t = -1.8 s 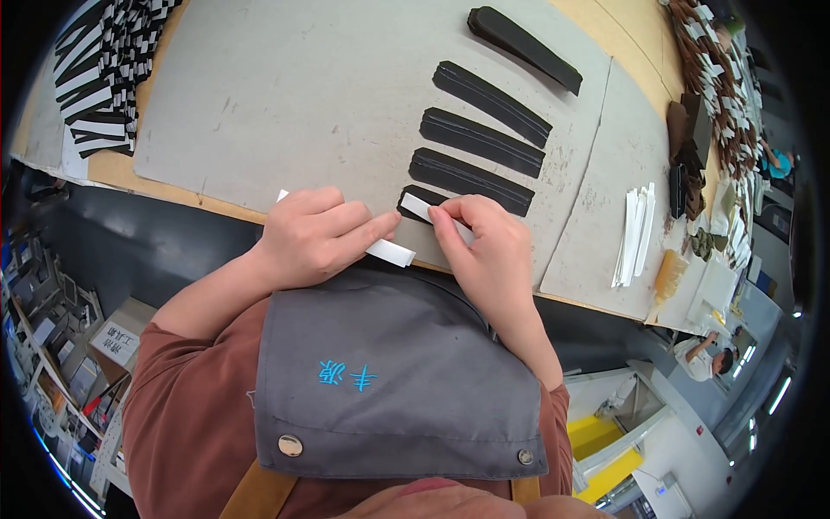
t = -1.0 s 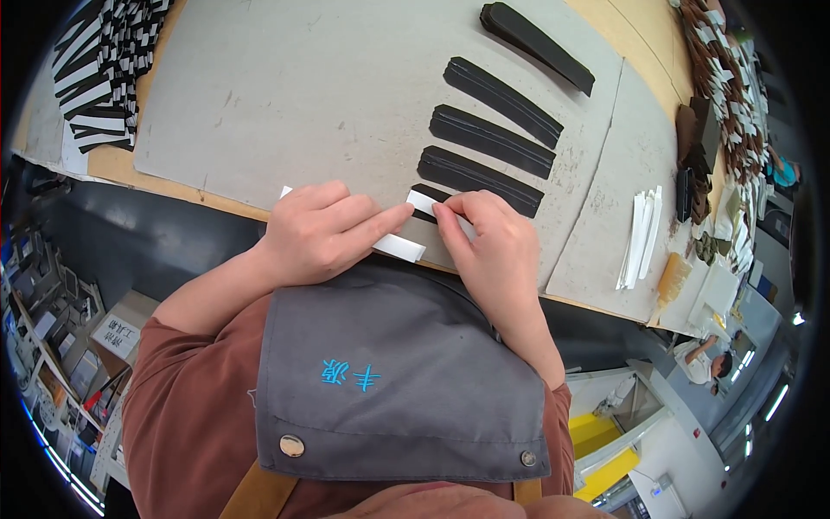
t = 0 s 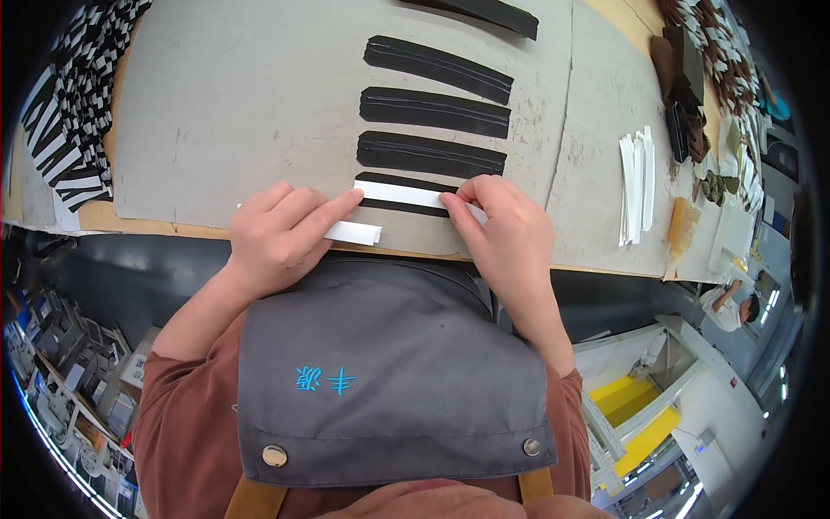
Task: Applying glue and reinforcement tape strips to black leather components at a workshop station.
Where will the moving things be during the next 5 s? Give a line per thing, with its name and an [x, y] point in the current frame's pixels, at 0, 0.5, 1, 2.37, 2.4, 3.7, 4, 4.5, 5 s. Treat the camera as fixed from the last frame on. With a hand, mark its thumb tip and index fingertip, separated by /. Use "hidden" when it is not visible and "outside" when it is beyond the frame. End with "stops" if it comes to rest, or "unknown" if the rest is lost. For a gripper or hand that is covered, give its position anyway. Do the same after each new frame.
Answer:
white tape strip: hidden hidden hidden hidden hidden [424, 233] [436, 241] [426, 283] [452, 197]
white tape strip: [350, 232] [336, 240] [443, 247] [362, 238] [353, 237] [413, 224] [387, 226] [409, 242] [353, 213]
left hand: [321, 219]/[356, 193] [319, 220]/[352, 194] [407, 231]/[461, 214] [336, 230]/[375, 201] [325, 231]/[363, 201] [405, 230]/[403, 266] [399, 235]/[398, 249] [406, 251]/[409, 276] [320, 209]/[343, 189]
right hand: [448, 197]/[466, 204] [481, 203]/[516, 200] [469, 247]/[481, 223] [474, 239]/[486, 212] [473, 238]/[485, 212] [433, 236]/[444, 222] [448, 241]/[456, 232] [430, 285]/[425, 276] [466, 200]/[460, 188]

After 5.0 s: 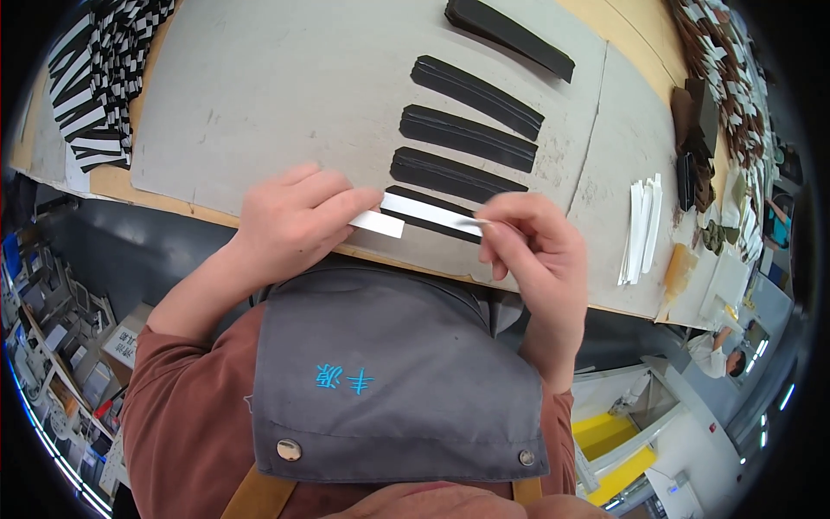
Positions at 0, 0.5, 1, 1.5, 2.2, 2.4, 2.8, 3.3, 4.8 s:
white tape strip: [477, 222] [416, 182] [412, 173] [413, 170] [455, 183] [453, 183] stops
white tape strip: [376, 223] [389, 219] [391, 219] [391, 209] [378, 210] [375, 210] [373, 211] hidden [439, 210]
left hand: [343, 214]/[371, 198] [346, 211]/[390, 184] [357, 214]/[391, 186] [350, 215]/[400, 175] [341, 203]/[388, 172] [339, 203]/[386, 170] [335, 202]/[386, 170] [402, 220]/[460, 200] [428, 215]/[448, 255]
right hand: [490, 226]/[486, 214] [421, 183]/[438, 183] [416, 171]/[434, 174] [417, 171]/[437, 173] [484, 183]/[501, 192] [483, 184]/[500, 191] [481, 185]/[504, 193] [516, 232]/[535, 229] [450, 236]/[440, 208]

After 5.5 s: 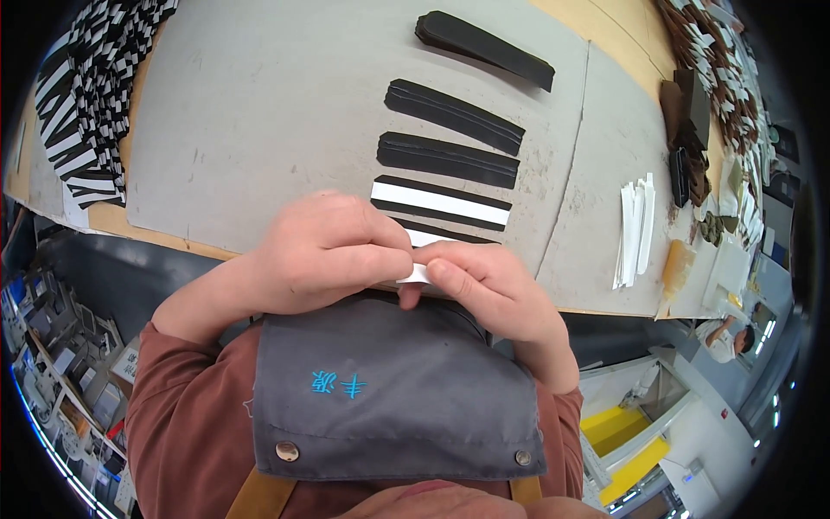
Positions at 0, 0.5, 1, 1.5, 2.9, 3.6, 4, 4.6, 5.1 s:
white tape strip: [415, 274] [420, 173] [399, 158] [399, 155] [447, 165] [444, 159] stops
left hand: [388, 268]/[399, 265] [352, 195]/[376, 172] [359, 196]/[379, 171] [355, 188]/[382, 159] [349, 182]/[373, 160] [434, 201]/[474, 173] [429, 202]/[475, 173] [439, 217]/[475, 178] [445, 217]/[484, 175]
right hand: [423, 265]/[405, 273] [431, 176]/[441, 175] [407, 156]/[424, 163] [410, 155]/[429, 161] [485, 165]/[507, 163] [481, 233]/[508, 182] [486, 228]/[515, 183] [492, 224]/[502, 193] [484, 225]/[499, 182]

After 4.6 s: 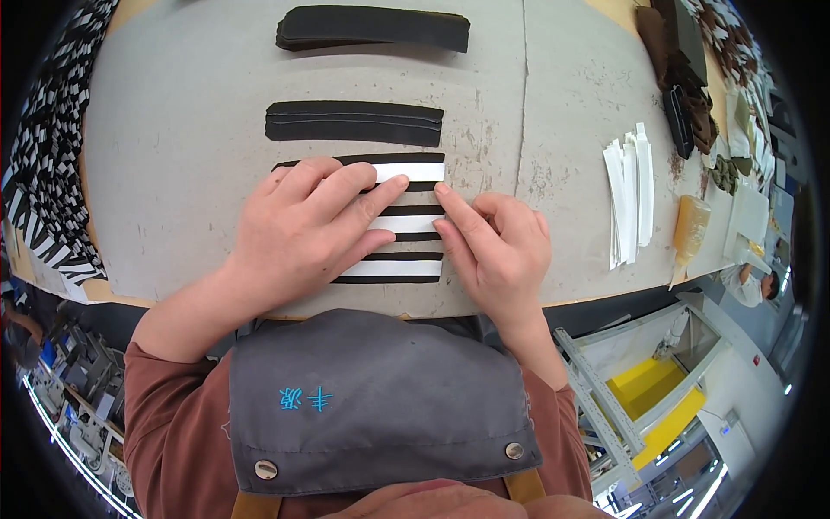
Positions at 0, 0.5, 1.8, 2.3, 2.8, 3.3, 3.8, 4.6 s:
white tape strip: hidden hidden hidden hidden [593, 193] [518, 222] [370, 311] [331, 129]
white tape strip: hidden hidden hidden hidden [603, 199] [585, 206] stops
left hand: [372, 232]/[398, 183] [380, 231]/[408, 177] [287, 242]/[289, 193] [267, 229]/[268, 183] [255, 224]/[260, 187] [257, 244]/[258, 209] [325, 308]/[330, 311] [286, 205]/[283, 146]
right hand: [441, 225]/[441, 190] [433, 226]/[434, 178] [343, 237]/[337, 178] [608, 199]/[619, 193] [603, 203]/[607, 203] [531, 238]/[526, 236] [372, 305]/[365, 297] [332, 127]/[349, 128]

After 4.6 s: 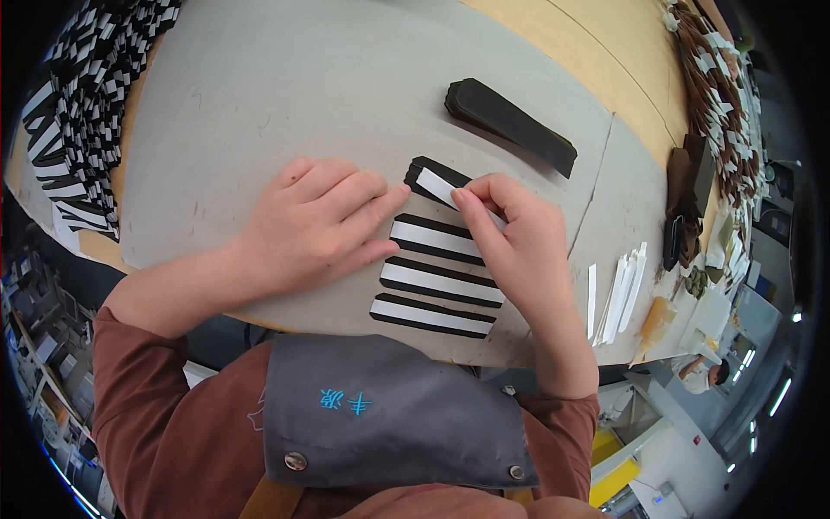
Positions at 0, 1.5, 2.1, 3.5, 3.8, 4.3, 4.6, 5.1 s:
white tape strip: [445, 192] [463, 196] [462, 195] [472, 173] stops
left hand: [375, 242]/[401, 192] [365, 229]/[403, 177] [367, 221]/[401, 176] [440, 240]/[488, 209] [391, 212]/[420, 178] [486, 265]/[523, 193] [476, 261]/[501, 190] [467, 332]/[506, 279]
right hand: [459, 197]/[465, 201] [493, 204]/[504, 211] [487, 205]/[510, 214] [483, 268]/[512, 226] [491, 261]/[515, 226] [549, 251]/[564, 238] [553, 246]/[563, 236] [552, 240]/[556, 230]

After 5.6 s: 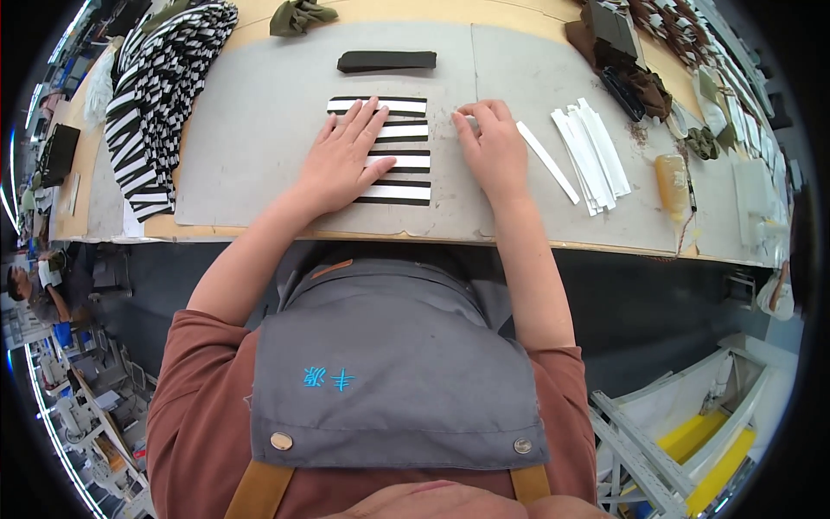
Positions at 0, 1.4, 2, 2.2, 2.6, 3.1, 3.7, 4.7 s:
black leather piece: [386, 192] [386, 192] [386, 192] [386, 192] [386, 192] [394, 195] [402, 147] hidden
black leather piece: [392, 106] [392, 106] [392, 106] [392, 106] [392, 106] [392, 106] [392, 106] [363, 101]
white tape strip: [392, 106] [392, 106] [392, 106] [392, 106] [392, 106] [392, 106] [392, 106] [370, 103]
left hand: [386, 156]/[379, 106] [319, 99]/[371, 140] [439, 156]/[469, 135] [447, 180]/[473, 165] [366, 201]/[368, 181] [373, 201]/[375, 183] [369, 167]/[374, 148] [333, 114]/[351, 94]
right hand: [454, 117]/[461, 117] [460, 116]/[461, 113] [371, 218]/[358, 169] [427, 176]/[429, 126] [484, 153]/[493, 133] [482, 156]/[488, 143] [480, 162]/[484, 149] [492, 159]/[493, 152]

